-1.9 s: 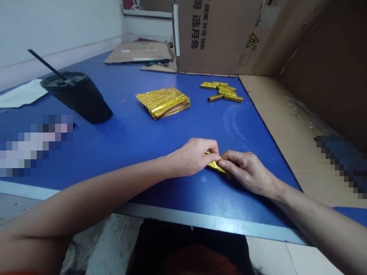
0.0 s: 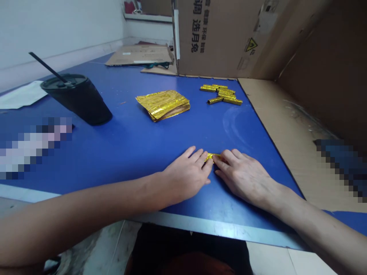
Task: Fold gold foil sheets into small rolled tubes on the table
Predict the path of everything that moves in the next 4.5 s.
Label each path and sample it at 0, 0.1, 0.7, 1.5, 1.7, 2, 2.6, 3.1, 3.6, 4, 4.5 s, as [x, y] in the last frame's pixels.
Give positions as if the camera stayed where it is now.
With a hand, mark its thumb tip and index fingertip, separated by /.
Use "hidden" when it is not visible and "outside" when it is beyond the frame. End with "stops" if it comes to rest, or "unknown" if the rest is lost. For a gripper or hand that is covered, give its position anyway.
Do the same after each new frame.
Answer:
folded gold foil strip: [210, 157] [211, 157] [212, 159] [221, 161] [219, 161] [218, 162] [216, 161] [215, 162] [214, 166] [212, 163] [209, 162]
left hand: [209, 176]/[211, 160] [209, 180]/[212, 160] [210, 182]/[212, 161] [230, 210]/[223, 161] [218, 206]/[214, 161] [215, 202]/[214, 160] [213, 190]/[208, 152] [214, 183]/[210, 152] [217, 191]/[216, 160] [218, 194]/[217, 162] [207, 174]/[212, 162]
right hand: [218, 169]/[215, 163] [219, 170]/[215, 162] [228, 179]/[217, 163] [231, 187]/[226, 164] [230, 188]/[225, 165] [230, 193]/[224, 168] [229, 192]/[224, 168] [227, 198]/[221, 173] [216, 209]/[212, 183] [214, 239]/[199, 195] [223, 165]/[213, 153]

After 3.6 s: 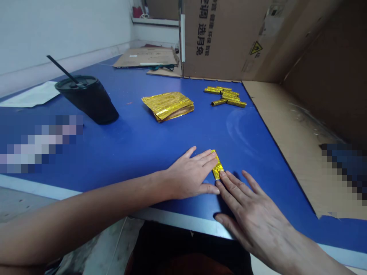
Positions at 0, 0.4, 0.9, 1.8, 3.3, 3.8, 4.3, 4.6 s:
folded gold foil strip: [217, 167] [216, 164] [212, 163] [213, 159] [210, 158] stops
left hand: [220, 191]/[219, 161] [221, 195]/[221, 163] [210, 175]/[215, 163] [207, 179]/[207, 161] [210, 192]/[204, 162] [216, 190]/[207, 162] [214, 185]/[207, 163] [211, 184]/[204, 165]
right hand: [218, 210]/[215, 184] [216, 239]/[202, 195] [226, 166]/[216, 154] [223, 178]/[218, 157] [224, 186]/[217, 165] [216, 190]/[208, 162] [221, 183]/[216, 165] [221, 179]/[218, 165]

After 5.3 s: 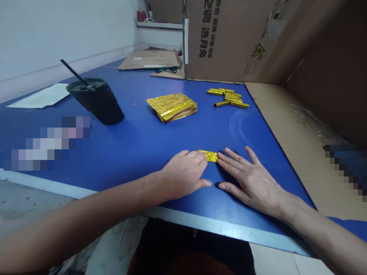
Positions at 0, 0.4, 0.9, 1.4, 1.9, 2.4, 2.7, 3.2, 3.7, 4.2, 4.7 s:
folded gold foil strip: [210, 157] [216, 158] [212, 156] [210, 156] [221, 158] [222, 157] [222, 159] [222, 164] [224, 165] [223, 167] [224, 170]
left hand: [210, 183]/[205, 163] [220, 187]/[215, 156] [216, 199]/[211, 160] [206, 158]/[203, 151] [209, 157]/[208, 158] [213, 148]/[212, 152] [214, 155]/[213, 160] [212, 163]/[211, 165] [214, 158]/[216, 164] [214, 161]/[214, 164] [218, 167]/[218, 168]
right hand: [223, 181]/[218, 160] [222, 184]/[218, 164] [222, 182]/[219, 164] [223, 178]/[217, 165] [232, 167]/[232, 157] [237, 166]/[236, 167] [239, 162]/[237, 163] [236, 163]/[240, 163] [236, 162]/[236, 165] [233, 166]/[231, 163] [233, 167]/[230, 173]

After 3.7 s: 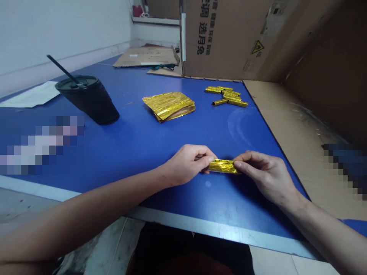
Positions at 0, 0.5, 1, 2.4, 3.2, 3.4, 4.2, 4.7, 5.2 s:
folded gold foil strip: [222, 166] [222, 168] [223, 171] [224, 178] [219, 169] [218, 171] [222, 180] [219, 181] [224, 178]
left hand: [212, 159]/[215, 165] [213, 162]/[212, 165] [217, 168]/[216, 169] [220, 167]/[218, 171] [210, 154]/[209, 159] [211, 157]/[210, 163] [225, 171]/[218, 173] [221, 176]/[216, 179] [223, 183]/[218, 189]
right hand: [235, 163]/[235, 166] [232, 167]/[229, 164] [232, 168]/[229, 174] [227, 174]/[224, 182] [228, 172]/[237, 189] [225, 175]/[233, 189] [224, 179]/[226, 192] [222, 178]/[231, 191] [233, 167]/[242, 186]

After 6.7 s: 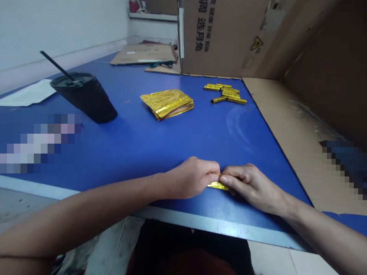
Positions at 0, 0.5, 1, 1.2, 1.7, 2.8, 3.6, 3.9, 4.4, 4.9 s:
folded gold foil strip: [218, 184] [219, 170] [222, 185] [221, 179] [222, 167] [221, 160] [220, 175] [220, 173] [222, 163] [222, 165]
left hand: [217, 175]/[214, 184] [212, 162]/[210, 170] [216, 175]/[215, 185] [213, 169]/[212, 179] [212, 162]/[211, 165] [212, 162]/[208, 166] [216, 165]/[212, 174] [213, 162]/[210, 171] [209, 153]/[209, 159] [213, 164]/[214, 163]
right hand: [221, 179]/[232, 192] [228, 168]/[239, 184] [222, 180]/[234, 192] [225, 176]/[239, 189] [229, 165]/[241, 180] [229, 165]/[234, 179] [227, 172]/[242, 186] [231, 167]/[244, 183] [230, 156]/[247, 172] [232, 152]/[239, 163]

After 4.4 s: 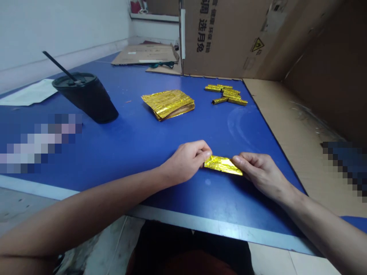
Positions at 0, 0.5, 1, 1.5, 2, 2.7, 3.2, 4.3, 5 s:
folded gold foil strip: [223, 164] [223, 166] [220, 163] [223, 158] [222, 157] [221, 155] [221, 156] [222, 159] [220, 161]
left hand: [210, 154]/[210, 159] [214, 165]/[215, 164] [215, 153]/[214, 156] [210, 168]/[211, 168] [210, 159]/[209, 162] [210, 154]/[205, 155] [210, 153]/[204, 154] [212, 171]/[213, 165] [214, 175]/[218, 165]
right hand: [232, 157]/[249, 173] [233, 153]/[240, 164] [233, 176]/[224, 173] [232, 171]/[225, 170] [233, 167]/[229, 169] [232, 161]/[231, 165] [232, 161]/[234, 165] [222, 186]/[225, 183] [224, 192]/[224, 186]

